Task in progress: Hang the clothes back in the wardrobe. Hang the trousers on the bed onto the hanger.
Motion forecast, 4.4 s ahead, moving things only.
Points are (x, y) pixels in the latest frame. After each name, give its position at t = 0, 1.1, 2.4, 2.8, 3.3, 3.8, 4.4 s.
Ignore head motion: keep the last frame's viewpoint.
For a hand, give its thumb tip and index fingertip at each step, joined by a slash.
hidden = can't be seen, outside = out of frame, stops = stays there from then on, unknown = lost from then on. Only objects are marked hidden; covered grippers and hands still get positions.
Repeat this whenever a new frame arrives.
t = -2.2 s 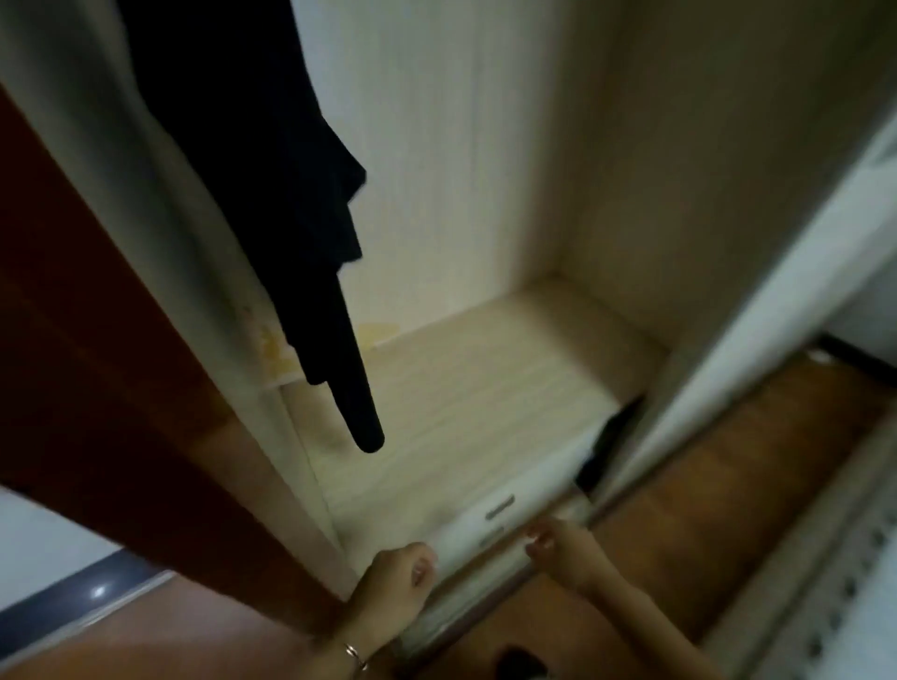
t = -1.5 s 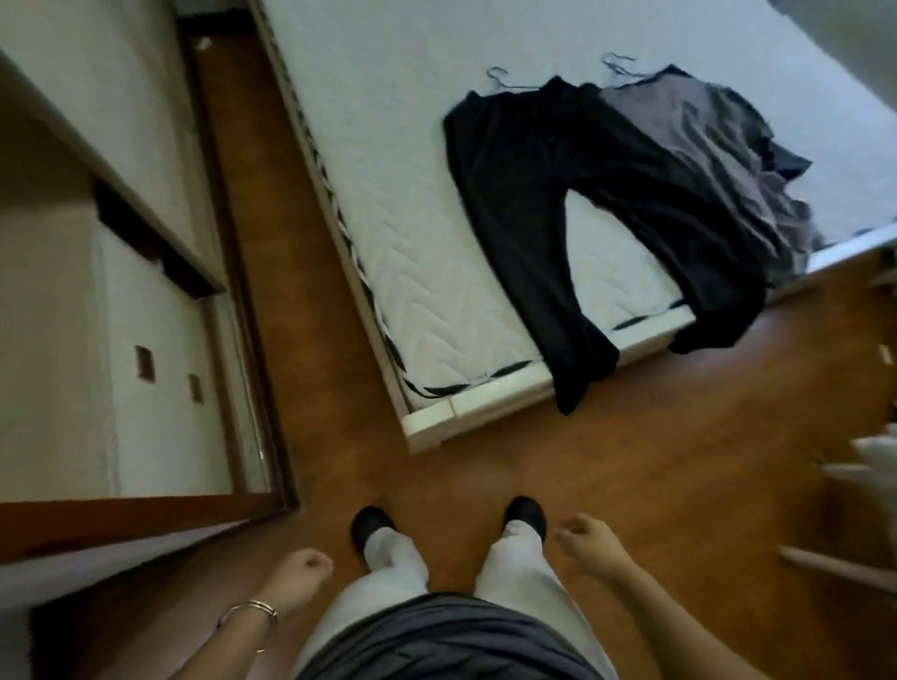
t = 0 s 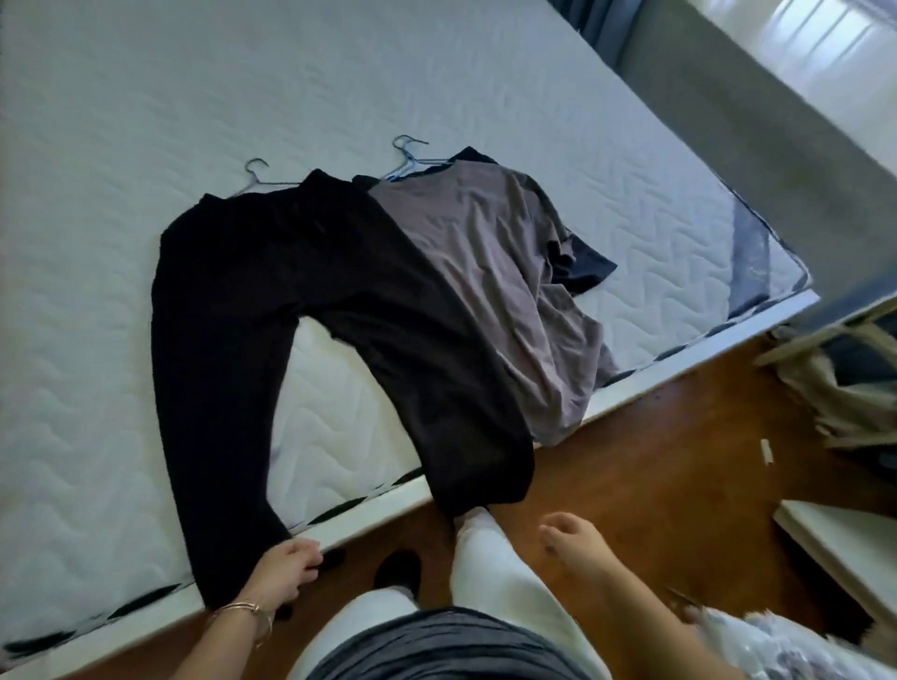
black drawstring trousers: (294, 273) (302, 278) (197, 265) (41, 451) outside hidden hidden
purple wire hanger: (256, 181) (256, 181) (84, 96) outside hidden hidden hidden
left hand: (316, 545)/(323, 546) (279, 272)/(258, 268) (102, 90)/(107, 76) outside unknown
right hand: (538, 532)/(536, 527) (304, 185)/(302, 185) (132, 117)/(154, 155) outside unknown

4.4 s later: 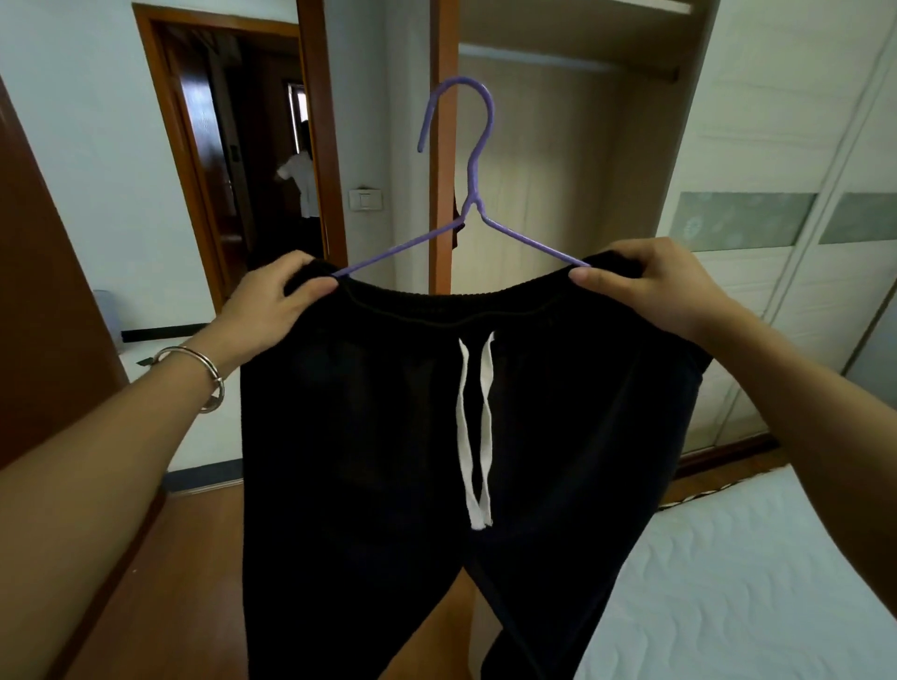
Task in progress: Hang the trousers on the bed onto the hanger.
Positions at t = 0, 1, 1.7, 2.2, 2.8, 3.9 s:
black drawstring trousers: (462, 456) (404, 361) (536, 316) (570, 224) (564, 172) (492, 183)
purple wire hanger: (472, 205) (463, 223) (597, 217) (615, 115) (553, 74) (489, 90)
left hand: (333, 274)/(334, 279) (403, 239)/(395, 261) (520, 234)/(518, 242) (550, 140)/(547, 145) (516, 103)/(508, 110) (498, 144)/(491, 138)
right hand: (570, 267)/(574, 275) (490, 274)/(513, 260) (614, 251)/(616, 251) (608, 156)/(614, 161) (593, 114)/(588, 119) (492, 129)/(489, 126)

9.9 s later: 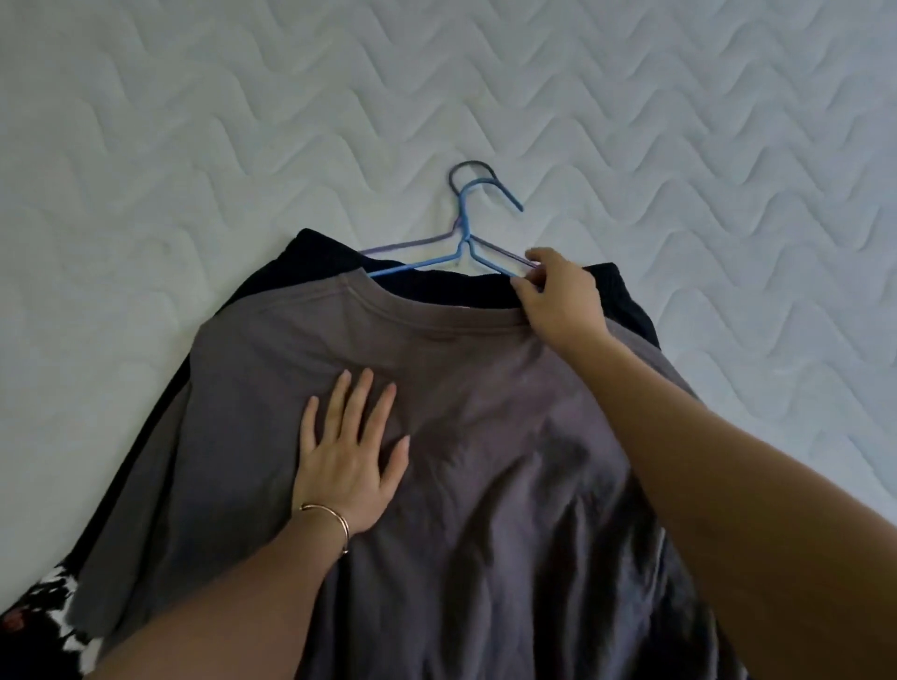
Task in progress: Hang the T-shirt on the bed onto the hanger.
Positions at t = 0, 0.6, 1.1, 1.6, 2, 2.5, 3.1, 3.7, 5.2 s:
gray T-shirt with cat print: (448, 491) (411, 610) hidden hidden hidden hidden hidden hidden hidden
blue wire hanger: (465, 243) (421, 292) hidden hidden hidden hidden hidden hidden hidden
left hand: (400, 440)/(383, 389) (369, 430)/(377, 401) unknown
right hand: (515, 276)/(523, 254) (493, 381)/(494, 379) unknown

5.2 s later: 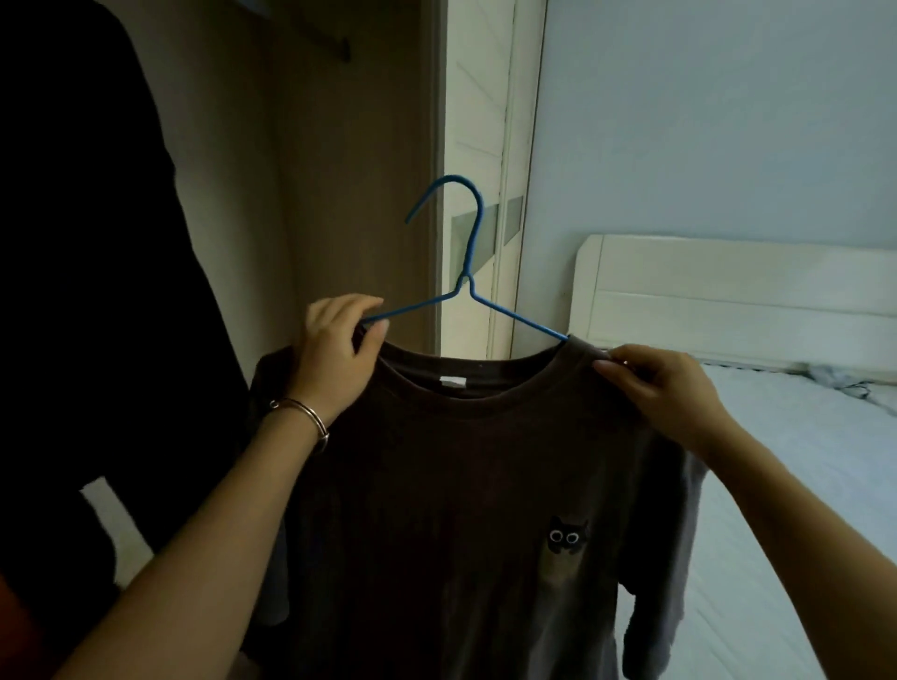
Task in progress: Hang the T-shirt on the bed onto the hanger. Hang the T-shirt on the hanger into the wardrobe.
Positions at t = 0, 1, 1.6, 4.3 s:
gray T-shirt with cat print: (469, 526) (410, 262) (313, 180) (329, 410)
blue wire hanger: (465, 279) (370, 120) (280, 21) hidden
left hand: (380, 317)/(376, 301) (382, 128)/(379, 125) (295, 42)/(292, 38) outside
right hand: (594, 361)/(588, 365) (450, 177)/(444, 190) (343, 72)/(333, 76) (441, 540)/(437, 547)

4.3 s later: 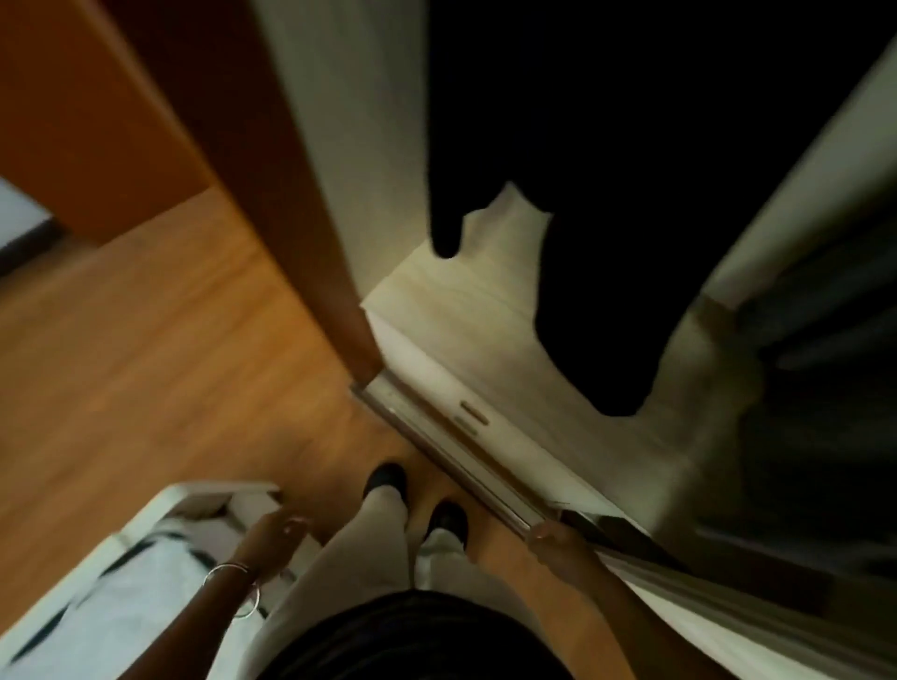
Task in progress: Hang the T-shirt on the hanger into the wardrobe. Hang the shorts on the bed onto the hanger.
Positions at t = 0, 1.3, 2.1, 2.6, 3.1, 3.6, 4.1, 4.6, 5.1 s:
left hand: (306, 525)/(311, 522) outside/(14, 443) outside outside outside outside outside outside outside
right hand: (530, 548)/(525, 539) (99, 251)/(101, 254) outside outside outside outside outside outside unknown

